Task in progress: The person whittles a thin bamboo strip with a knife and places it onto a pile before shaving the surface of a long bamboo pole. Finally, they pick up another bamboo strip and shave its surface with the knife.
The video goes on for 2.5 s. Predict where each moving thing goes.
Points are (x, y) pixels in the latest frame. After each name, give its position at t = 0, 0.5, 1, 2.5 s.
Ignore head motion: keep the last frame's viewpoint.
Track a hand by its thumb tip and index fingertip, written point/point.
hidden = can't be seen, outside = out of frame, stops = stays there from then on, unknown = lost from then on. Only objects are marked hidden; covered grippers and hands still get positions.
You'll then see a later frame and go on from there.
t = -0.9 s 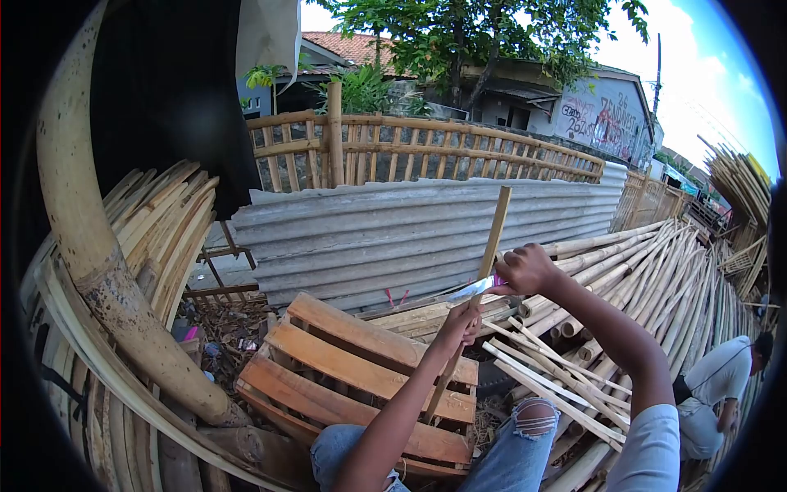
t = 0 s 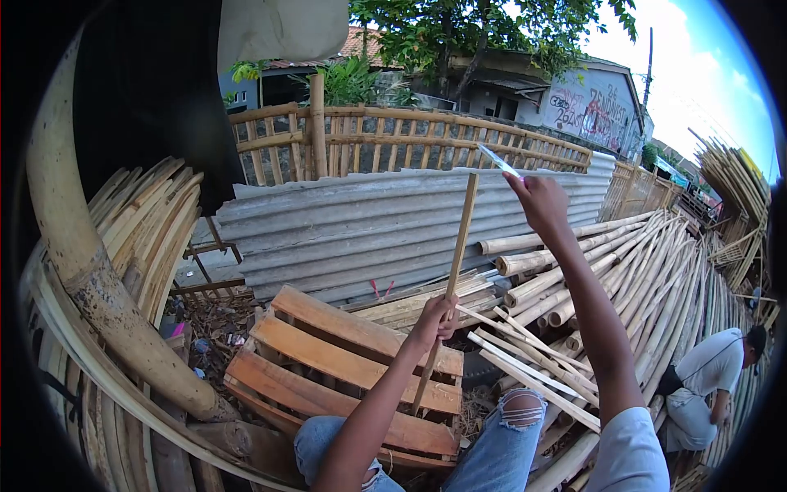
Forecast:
knife with pink handle: (510, 171) (471, 248) (473, 237) (481, 241)
right hand: (499, 190)/(520, 209) (467, 256)/(493, 260) (469, 253)/(492, 254) (476, 250)/(504, 248)

